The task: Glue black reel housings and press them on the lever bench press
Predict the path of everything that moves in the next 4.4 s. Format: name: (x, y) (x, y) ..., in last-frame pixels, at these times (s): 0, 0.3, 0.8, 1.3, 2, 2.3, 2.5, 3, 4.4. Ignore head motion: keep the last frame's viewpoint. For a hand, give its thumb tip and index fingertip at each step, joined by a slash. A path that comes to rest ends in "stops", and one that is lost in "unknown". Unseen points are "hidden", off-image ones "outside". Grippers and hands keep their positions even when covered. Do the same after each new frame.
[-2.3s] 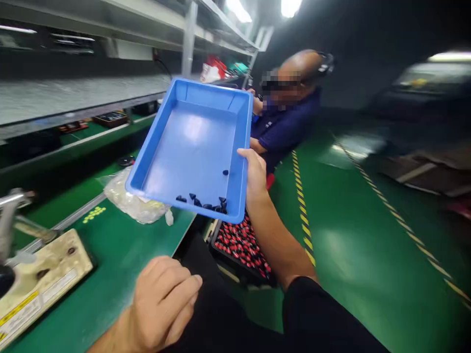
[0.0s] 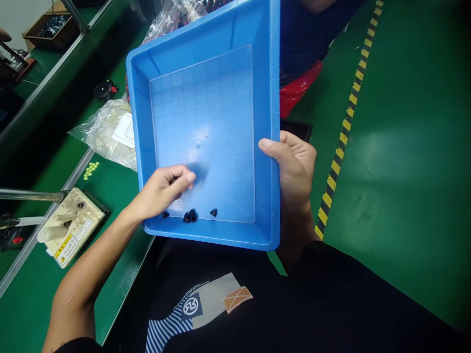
blue plastic tray: (204, 132) (206, 126) (194, 130) (181, 131) (169, 140) (172, 139) (174, 136) (163, 139) (146, 148)
bunch of small black caps: (190, 215) (198, 211) (203, 210) (198, 217) (172, 216) (183, 218) (185, 212) (132, 223) (175, 219)
left hand: (195, 174)/(188, 188) (195, 212)/(190, 218) (204, 214)/(197, 215) (199, 219)/(192, 224) (167, 192)/(161, 206) (146, 221)/(151, 231) (152, 215)/(156, 220) (136, 207)/(145, 213) (169, 213)/(164, 227)
right hand: (257, 140)/(278, 160) (257, 141)/(277, 159) (242, 150)/(264, 167) (235, 152)/(256, 168) (214, 154)/(229, 166) (214, 156)/(227, 167) (211, 157)/(228, 168) (204, 159)/(223, 172) (185, 164)/(207, 177)

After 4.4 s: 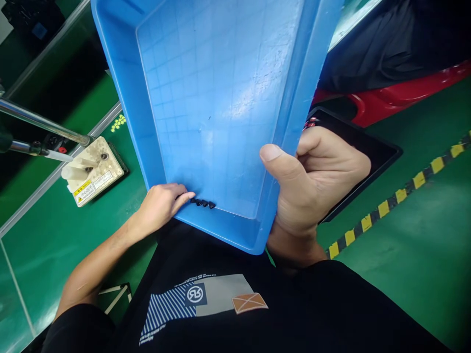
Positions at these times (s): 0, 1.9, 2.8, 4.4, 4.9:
blue plastic tray: (213, 106) outside outside stops
bunch of small black caps: (199, 202) hidden (142, 183) (144, 171) (153, 165)
left hand: (195, 195)/(184, 205) (160, 175)/(160, 181) (137, 170)/(145, 182) (141, 152)/(151, 152) (152, 151)/(161, 153)

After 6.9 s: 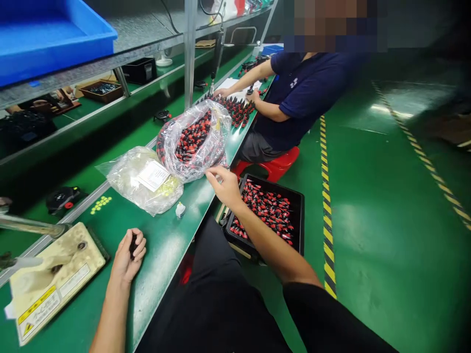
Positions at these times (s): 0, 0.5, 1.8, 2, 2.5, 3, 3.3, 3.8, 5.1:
bunch of small black caps: (133, 245) (132, 244) hidden hidden hidden hidden hidden (99, 202) (124, 244)
small white glue bottle: (180, 210) (180, 210) (180, 210) (180, 210) (140, 225) (123, 210) (123, 211) (128, 210) (128, 210)
red and black handle: hidden hidden (178, 218) (180, 217) (179, 220) (183, 212) (178, 216) (156, 237) (153, 243)
left hand: (134, 229)/(138, 232) (131, 230)/(137, 231) (156, 242)/(159, 242) (163, 240)/(163, 244) (119, 237)/(119, 244) (105, 207)/(103, 212) (109, 203)/(109, 206) (118, 198)/(113, 204) (134, 232)/(147, 235)
right hand: (208, 173)/(204, 175) (190, 151)/(189, 147) (179, 220)/(177, 227) (181, 216)/(178, 226) (177, 210)/(174, 223) (182, 209)/(185, 218) (177, 213)/(179, 222) (153, 228)/(152, 241) (147, 246)/(153, 251)

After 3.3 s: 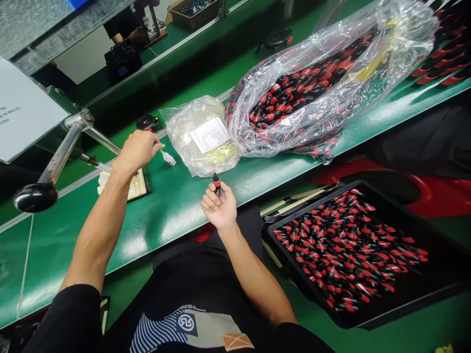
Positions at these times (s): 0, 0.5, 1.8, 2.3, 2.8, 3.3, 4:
bunch of small black caps: hidden (151, 143) (159, 185) (164, 189) (175, 201) (159, 201) (174, 204)
red and black handle: (217, 184) (188, 192) (182, 196) (183, 198) (230, 201) (318, 244) hidden
left hand: (159, 146)/(159, 149) (166, 144)/(162, 148) (168, 179)/(180, 187) (175, 182)/(183, 191) (185, 187)/(188, 196) (149, 186)/(162, 207) (191, 198)/(187, 210)
right hand: (218, 181)/(216, 190) (188, 184)/(184, 194) (177, 195)/(180, 202) (177, 200)/(181, 208) (237, 194)/(228, 206) (330, 238)/(326, 235) (233, 176)/(237, 194)

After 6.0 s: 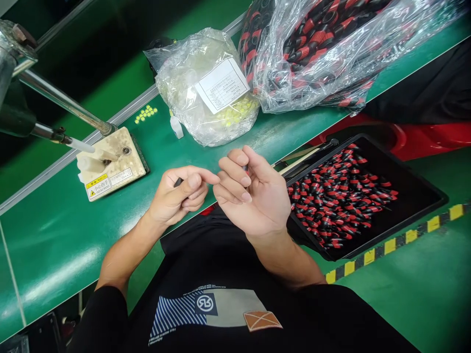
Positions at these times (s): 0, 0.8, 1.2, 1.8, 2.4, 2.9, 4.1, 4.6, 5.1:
bunch of small black caps: (179, 182) (184, 184) (188, 176) (189, 174) (189, 173) (185, 171) (192, 172) stops
red and black handle: (246, 169) (223, 170) (213, 175) (208, 174) (206, 180) (205, 179) hidden hidden hidden
left hand: (202, 174)/(209, 186) (192, 150)/(188, 181) (200, 157)/(202, 161) (196, 151)/(199, 164) (196, 152)/(195, 170) (204, 159)/(199, 173) (204, 162)/(204, 170) stops
right hand: (242, 139)/(241, 165) (218, 168)/(212, 165) (206, 178)/(202, 174) (204, 179)/(206, 182) (202, 184)/(208, 187) (201, 182)/(208, 189) (364, 173)/(351, 178) (348, 163)/(338, 185) (395, 168)/(386, 173)

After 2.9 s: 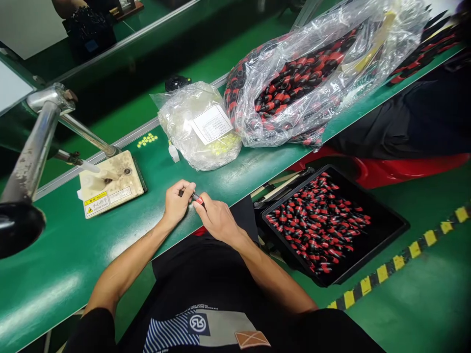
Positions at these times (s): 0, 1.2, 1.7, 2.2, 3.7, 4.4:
bunch of small black caps: (181, 192) (187, 193) (185, 193) (186, 193) (186, 195) (161, 191)
left hand: (197, 182)/(193, 194) (198, 184)/(198, 191) (198, 185)/(197, 192) (198, 187)/(199, 189) (200, 188)/(200, 193) (167, 177)/(173, 183)
right hand: (195, 202)/(201, 209) (327, 200)/(319, 204) (314, 192)/(310, 210) (354, 198)/(349, 201) unknown

